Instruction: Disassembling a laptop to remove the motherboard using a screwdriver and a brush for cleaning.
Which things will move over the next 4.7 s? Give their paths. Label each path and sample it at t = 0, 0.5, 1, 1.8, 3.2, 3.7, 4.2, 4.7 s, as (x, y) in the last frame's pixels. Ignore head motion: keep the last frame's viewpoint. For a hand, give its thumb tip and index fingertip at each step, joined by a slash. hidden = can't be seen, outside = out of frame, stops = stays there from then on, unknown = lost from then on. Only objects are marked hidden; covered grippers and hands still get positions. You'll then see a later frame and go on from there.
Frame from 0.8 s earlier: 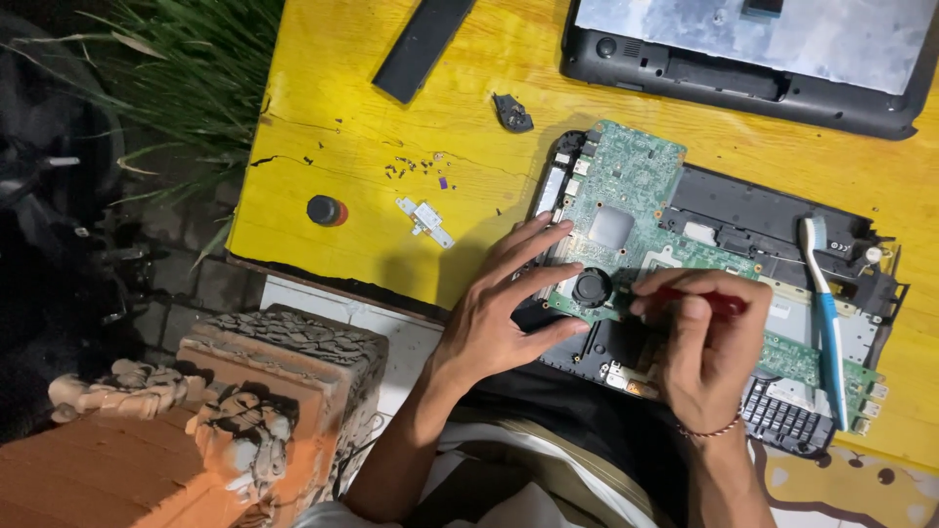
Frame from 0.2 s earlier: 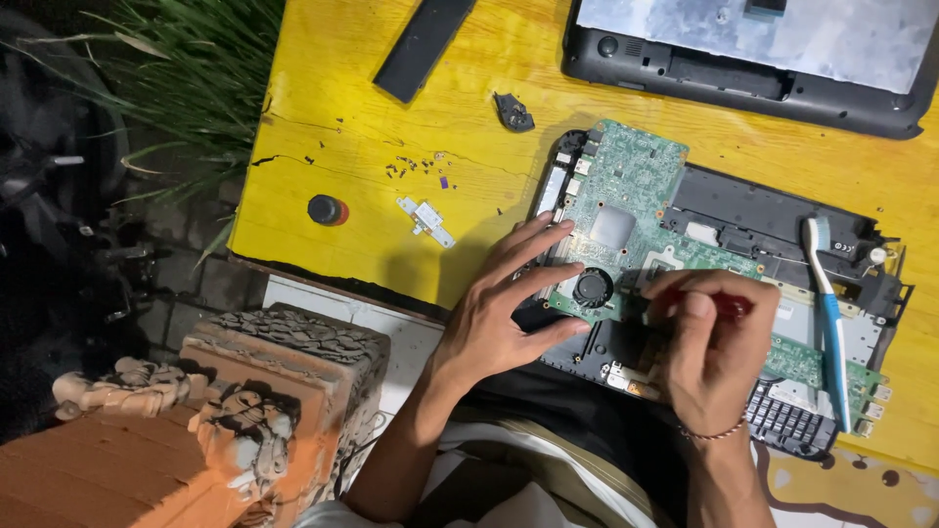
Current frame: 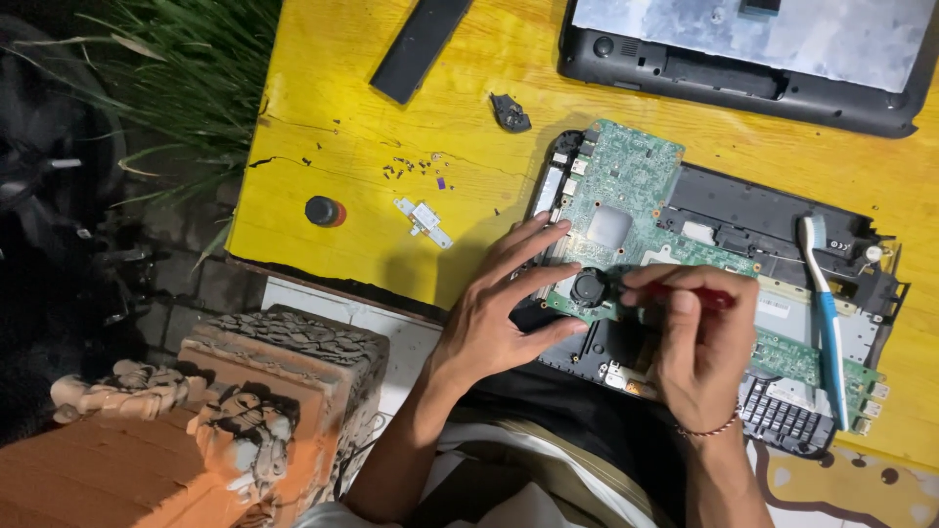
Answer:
red-handled screwdriver: (681, 295) (680, 306) (679, 306) (664, 304) (817, 382) outside (931, 343) (929, 367)
right hand: (685, 290)/(677, 281) (669, 295)/(670, 288) (685, 304)/(682, 293) (650, 296)/(646, 288) (847, 365)/(797, 349) outside (920, 349)/(936, 338) unknown

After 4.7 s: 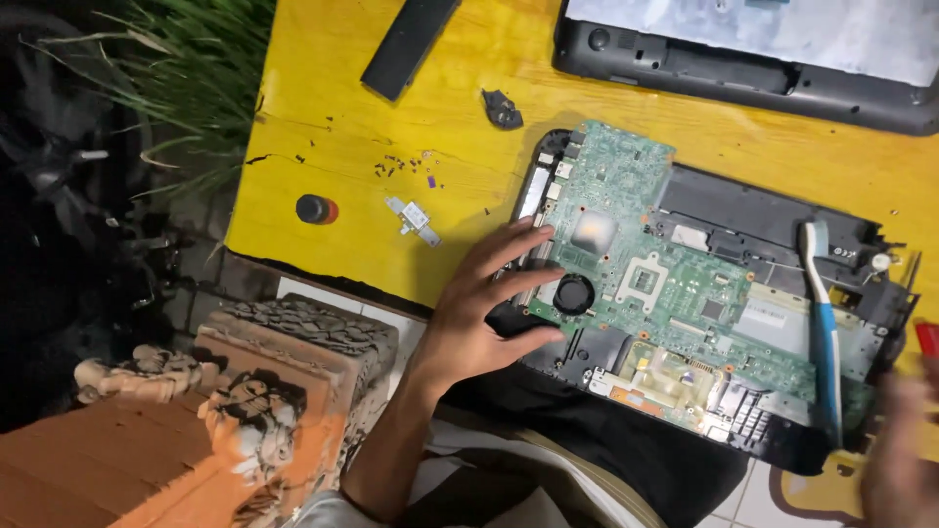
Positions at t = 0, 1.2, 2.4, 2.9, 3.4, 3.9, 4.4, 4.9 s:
blue and white toothbrush: (825, 326) (775, 420) hidden outside (838, 292) (884, 295) outside outside
green laptop motherboard: (673, 287) (673, 288) (812, 366) (699, 280) (659, 278) (666, 285) (675, 279) (661, 287)
left hand: (564, 331)/(562, 273) (535, 318)/(557, 294) (607, 264)/(639, 219) (597, 203)/(608, 161) (564, 209)/(565, 184) (562, 218)/(554, 183) (567, 212)/(561, 163) (655, 210)/(653, 193)

